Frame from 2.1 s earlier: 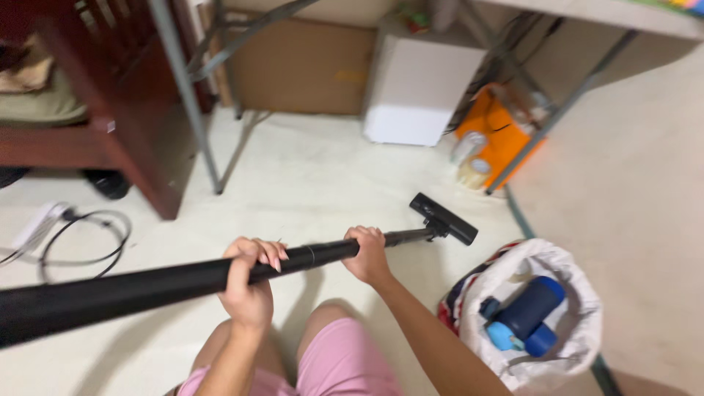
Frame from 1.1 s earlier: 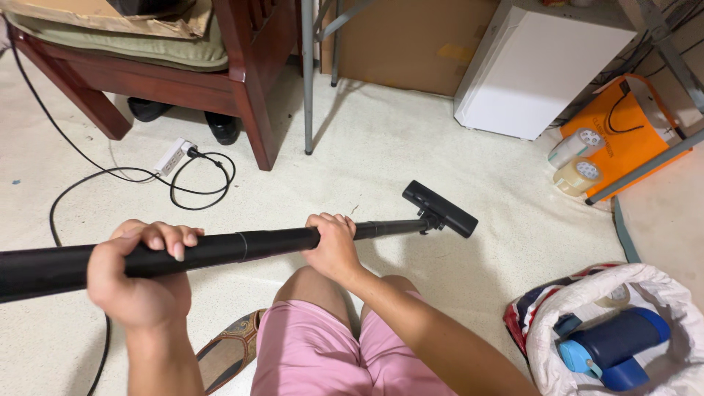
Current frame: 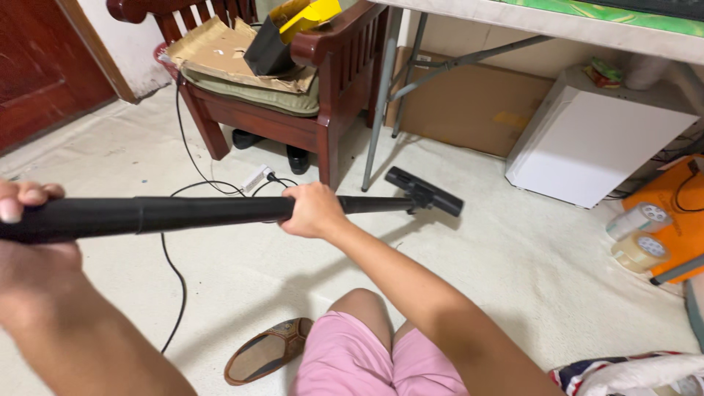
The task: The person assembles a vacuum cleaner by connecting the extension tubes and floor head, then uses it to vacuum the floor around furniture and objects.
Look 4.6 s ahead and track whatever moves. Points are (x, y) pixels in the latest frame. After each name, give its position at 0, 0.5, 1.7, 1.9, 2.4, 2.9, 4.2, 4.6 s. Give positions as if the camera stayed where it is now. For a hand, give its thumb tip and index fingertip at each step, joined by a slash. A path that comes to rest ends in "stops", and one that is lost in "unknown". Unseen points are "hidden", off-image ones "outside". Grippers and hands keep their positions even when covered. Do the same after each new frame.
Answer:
black stick vacuum cleaner: (236, 210) (206, 243) (320, 213) (321, 210) (346, 195) (349, 202) (366, 183) (379, 186)
left hand: outside/(7, 218) (8, 197)/(33, 221) (276, 193)/(281, 200) (281, 189)/(285, 194) (327, 185)/(328, 190) (324, 187)/(327, 195) (352, 182)/(355, 183) (372, 183)/(375, 185)
right hand: (282, 216)/(283, 207) (255, 259)/(261, 252) (344, 222)/(357, 208) (345, 221)/(356, 204) (347, 204)/(354, 188) (339, 208)/(347, 197) (366, 186)/(370, 175) (376, 190)/(383, 182)

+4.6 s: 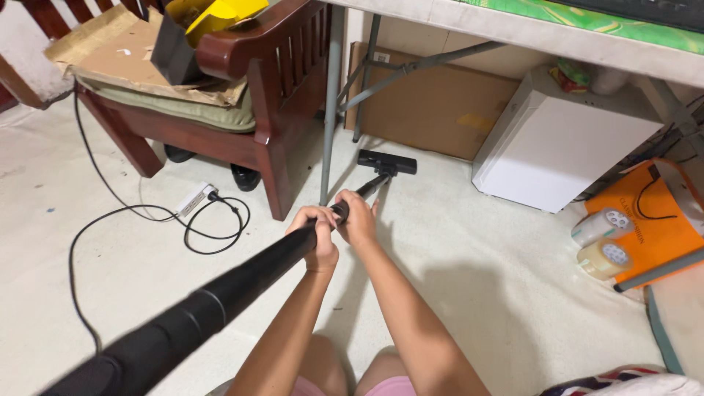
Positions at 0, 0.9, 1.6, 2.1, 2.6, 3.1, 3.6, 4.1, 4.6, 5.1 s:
black stick vacuum cleaner: (333, 216) (330, 211) (302, 240) (245, 312) (253, 285) (295, 229) (328, 215) (304, 258) (262, 321) (275, 253)
left hand: (321, 220)/(325, 223) (325, 214)/(328, 215) (290, 242)/(293, 244) (203, 326)/(209, 321) (215, 288)/(219, 295) (274, 228)/(278, 232) (324, 219)/(328, 220) (294, 263)/(298, 266) (228, 349)/(230, 350) (242, 260)/(243, 261)
right hand: (333, 215)/(340, 205) (333, 210)/(335, 195) (307, 239)/(308, 227) (234, 311)/(243, 298) (249, 282)/(260, 274) (291, 229)/(296, 221) (327, 214)/(329, 205) (307, 259)/(308, 245) (263, 319)/(271, 307) (272, 259)/(281, 245)

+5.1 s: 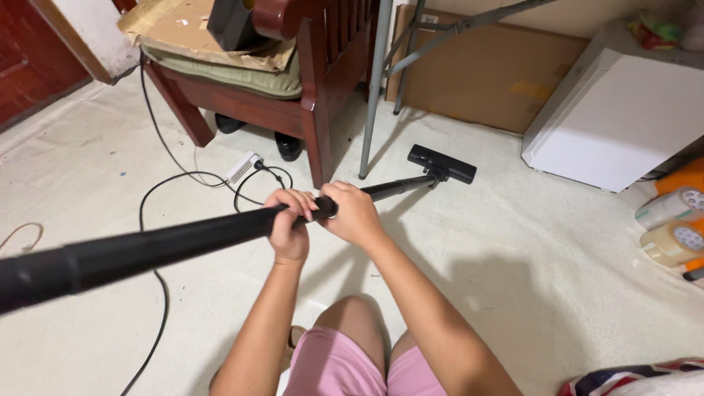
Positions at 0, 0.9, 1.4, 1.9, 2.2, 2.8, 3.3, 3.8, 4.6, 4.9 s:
black stick vacuum cleaner: (322, 207) (363, 185) (342, 231) (309, 263) (301, 256) (376, 199) (380, 193) (380, 204) (383, 259) (407, 233)
left hand: (293, 210)/(295, 211) (347, 190)/(350, 190) (316, 234)/(323, 239) (274, 270)/(277, 272) (262, 257)/(265, 262) (361, 197)/(363, 202) (439, 213)/(426, 212) (358, 237)/(355, 227) (333, 336)/(313, 294) (387, 275)/(362, 263)
right hand: (318, 215)/(327, 201) (363, 185)/(366, 182) (340, 230)/(347, 228) (306, 265)/(316, 257) (299, 255)/(309, 250) (372, 201)/(377, 193) (391, 197)/(386, 185) (411, 199)/(414, 173) (403, 231)/(408, 234) (418, 208)/(419, 212)

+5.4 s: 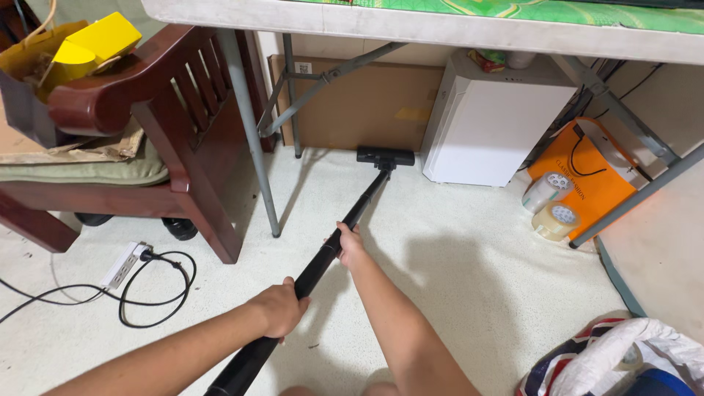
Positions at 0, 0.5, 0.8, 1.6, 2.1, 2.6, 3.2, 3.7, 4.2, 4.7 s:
black stick vacuum cleaner: (331, 247) (344, 266) (342, 279) (331, 334) (368, 276) (345, 278) (371, 280) (408, 257) (425, 243) (432, 242)
stack of yellowish tape rolls: (554, 221) (554, 221) (554, 221) (554, 221) (554, 221) (554, 221) (554, 221) (554, 221) (566, 212) (566, 223)
left hand: (309, 298)/(288, 298) (338, 306)/(330, 314) (334, 313)/(318, 335) outside (355, 308)/(329, 322) (388, 338)/(376, 317) (411, 255)/(400, 244) (431, 233)/(431, 230) (453, 211)/(454, 209) (454, 214)/(458, 215)
right hand: (339, 224)/(347, 223) (349, 234)/(349, 240) (350, 252)/(358, 252) (350, 295)/(366, 298) (381, 245)/(388, 246) (365, 251)/(359, 261) (451, 260)/(440, 271) (510, 262)/(510, 261) (547, 234)/(579, 216) (552, 245)/(571, 225)

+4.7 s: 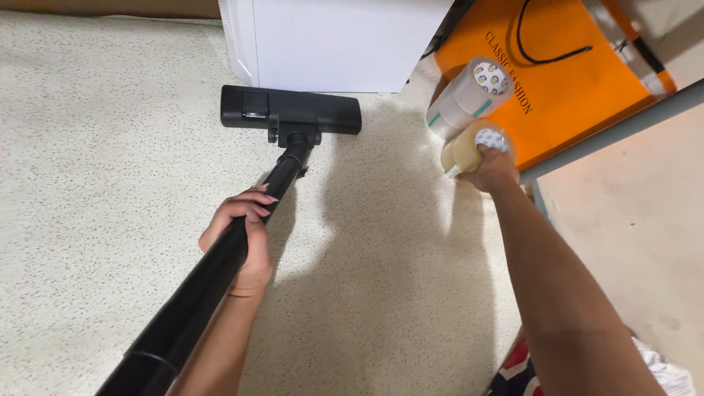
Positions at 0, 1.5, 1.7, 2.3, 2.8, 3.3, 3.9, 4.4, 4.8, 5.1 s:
black stick vacuum cleaner: (176, 324) (217, 294) (206, 324) outside outside outside outside outside outside outside
stack of yellowish tape rolls: (476, 151) (442, 232) stops
stack of clear tape rolls: (469, 98) (463, 90) (441, 119) (388, 274) (384, 375) stops
left hand: (252, 207)/(258, 215) (250, 219)/(259, 224) (249, 224)/(259, 228) (151, 354)/(159, 354) outside/(183, 377) outside outside unknown
right hand: (454, 180)/(482, 144) (467, 117)/(479, 93) (442, 152)/(457, 110) (378, 305)/(401, 278) outside/(139, 393) (192, 385)/(186, 370) outside outside outside outside

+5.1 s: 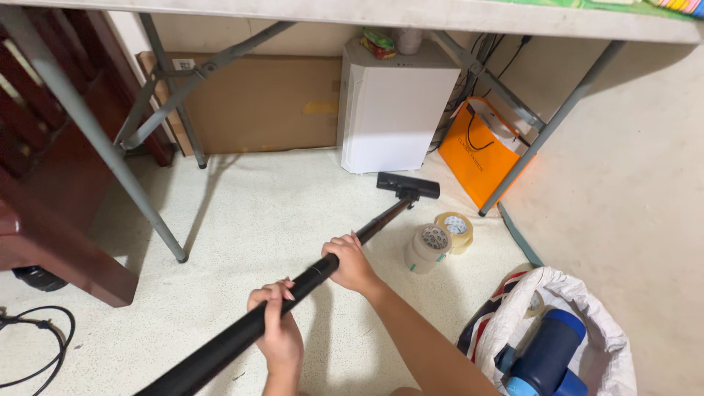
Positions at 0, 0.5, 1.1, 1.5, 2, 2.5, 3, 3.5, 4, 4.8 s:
black stick vacuum cleaner: (315, 274) (307, 256) (318, 268) (286, 269) (303, 266) (319, 272) (320, 234) (343, 247) (353, 229) (378, 217)
left hand: (274, 291)/(275, 297) (265, 266)/(270, 273) (289, 283)/(290, 289) (233, 282)/(241, 289) (268, 282)/(274, 289) (291, 291)/(296, 295) (289, 241)/(290, 244) (322, 255)/(325, 261) (332, 232)/(333, 234) (362, 218)/(360, 223)
right hand: (321, 268)/(326, 262) (316, 249)/(320, 244) (320, 257)/(326, 253) (293, 261)/(302, 258) (310, 256)/(316, 251) (319, 268)/(330, 259) (329, 232)/(331, 226) (343, 243)/(353, 238) (354, 225)/(362, 220) (367, 213)/(382, 212)

